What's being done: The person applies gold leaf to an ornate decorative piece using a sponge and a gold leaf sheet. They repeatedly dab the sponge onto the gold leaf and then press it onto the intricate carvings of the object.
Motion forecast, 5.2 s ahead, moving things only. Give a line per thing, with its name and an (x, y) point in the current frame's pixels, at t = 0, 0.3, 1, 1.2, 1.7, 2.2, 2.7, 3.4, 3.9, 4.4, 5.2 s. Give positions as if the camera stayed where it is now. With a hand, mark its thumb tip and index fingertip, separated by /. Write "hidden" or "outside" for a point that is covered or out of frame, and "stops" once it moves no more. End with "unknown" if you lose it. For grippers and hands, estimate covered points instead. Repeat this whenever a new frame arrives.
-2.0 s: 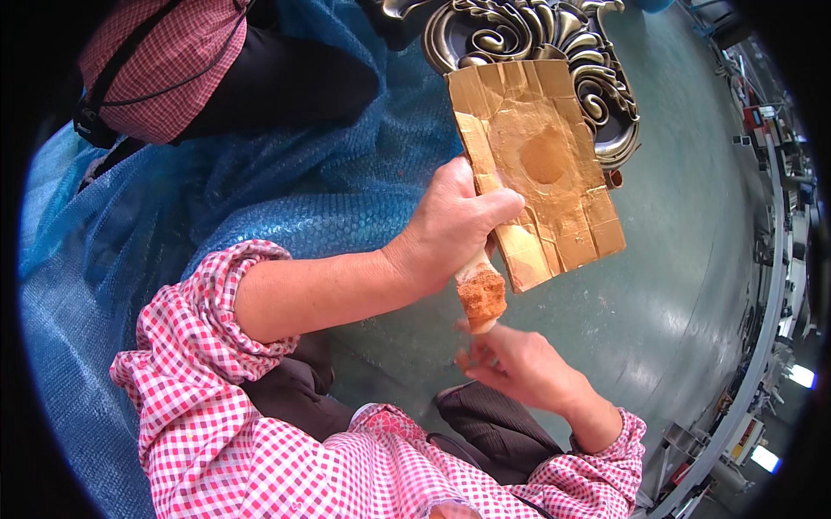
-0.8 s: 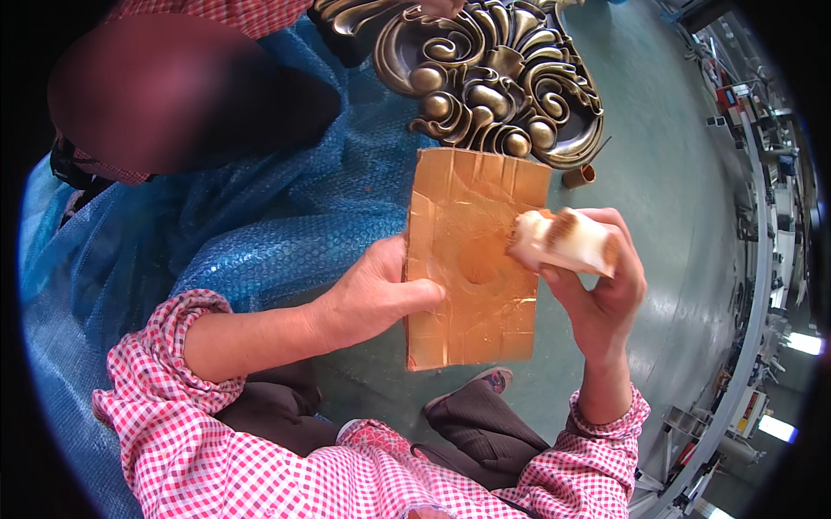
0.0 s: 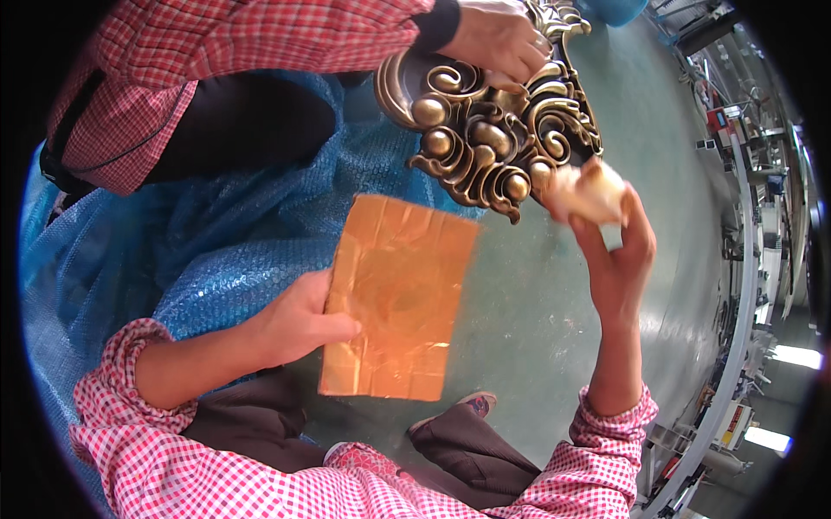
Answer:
gold-coated cardboard sheet: (397, 298) (378, 292) (372, 287) (370, 286) (370, 280) (368, 280) (368, 280) (366, 282) (366, 284) (363, 280) (358, 276)
gold-stained white sponge: (584, 193) (513, 113) (505, 91) (468, 126) (507, 100) (553, 122) (549, 145) (549, 136) (496, 133) (485, 112) (492, 76)
left hand: (357, 328)/(381, 290) (337, 324)/(362, 288) unknown
right hand: (568, 216)/(595, 191) (517, 133)/(535, 111) (505, 115)/(515, 89) (495, 138)/(503, 110) (516, 121)/(526, 102) (548, 147)/(556, 122) (549, 162)/(553, 139) (559, 149)/(569, 132) (515, 143)/(523, 125) (500, 128)/(508, 104) (487, 98)/(494, 74)

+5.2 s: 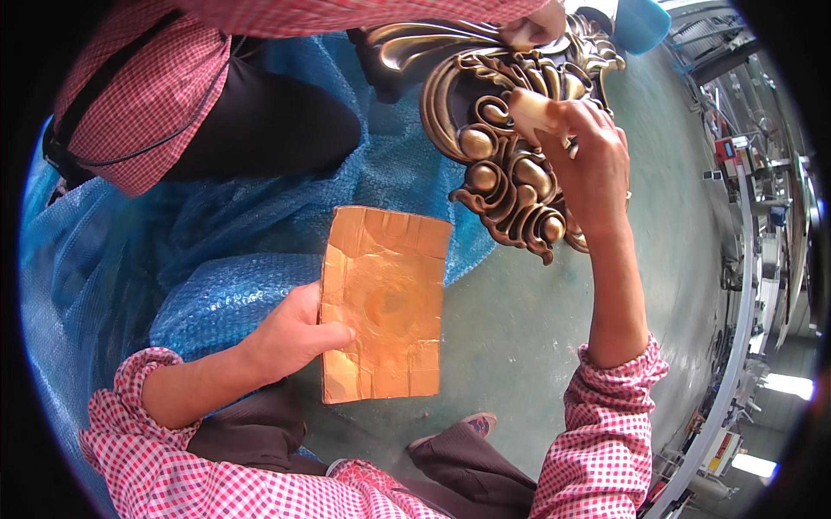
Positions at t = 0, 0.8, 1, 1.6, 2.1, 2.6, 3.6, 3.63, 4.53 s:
gold-stained white sponge: (534, 114) (532, 89) (509, 83) (560, 149) (560, 189) (582, 227) (611, 198) (621, 198) (599, 232)
right hand: (526, 136)/(537, 113) (521, 105)/(532, 90) (516, 96)/(529, 81) (558, 175)/(574, 153) (555, 213)/(563, 196) (570, 249)/(585, 236) (597, 216)/(612, 206) (603, 213)/(619, 205) (591, 249)/(606, 239)

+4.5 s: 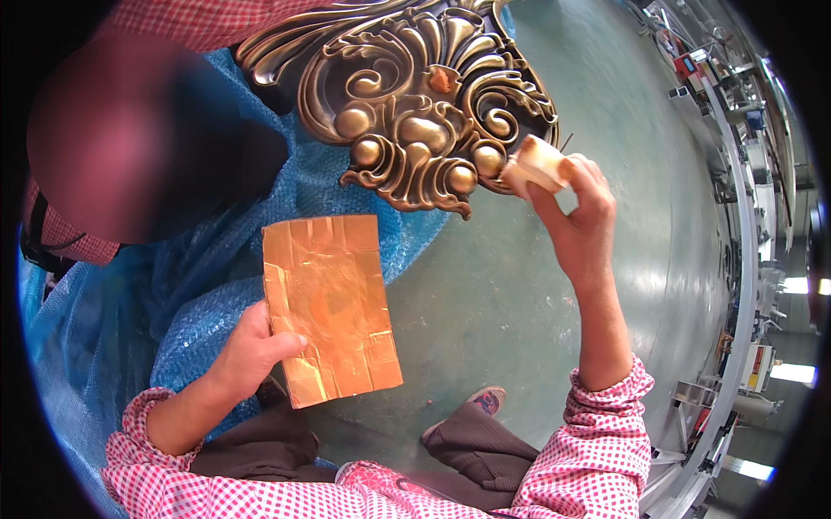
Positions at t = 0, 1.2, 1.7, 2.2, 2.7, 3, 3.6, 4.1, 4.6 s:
gold-coated cardboard sheet: (330, 309) (328, 309) (326, 310) (329, 311) (329, 310) (329, 312) (332, 308) (339, 310) (366, 351)
gold-stained white sponge: (536, 167) (544, 171) (543, 155) (508, 159) (500, 180) (526, 199) (553, 191) (538, 203) (580, 166)
left hand: (300, 339)/(316, 308) (298, 342)/(312, 306) (297, 341)/(312, 306) (297, 342)/(311, 305) (299, 341)/(312, 306) (298, 340)/(311, 305) (301, 337)/(315, 301) (310, 339)/(324, 305) (327, 375)/(347, 345)
right hand: (533, 188)/(547, 172) (542, 177)/(542, 159) (551, 164)/(542, 147) (525, 170)/(529, 143) (530, 182)/(530, 159) (544, 195)/(547, 175) (550, 195)/(561, 180) (555, 197)/(565, 182) (576, 179)/(584, 165)

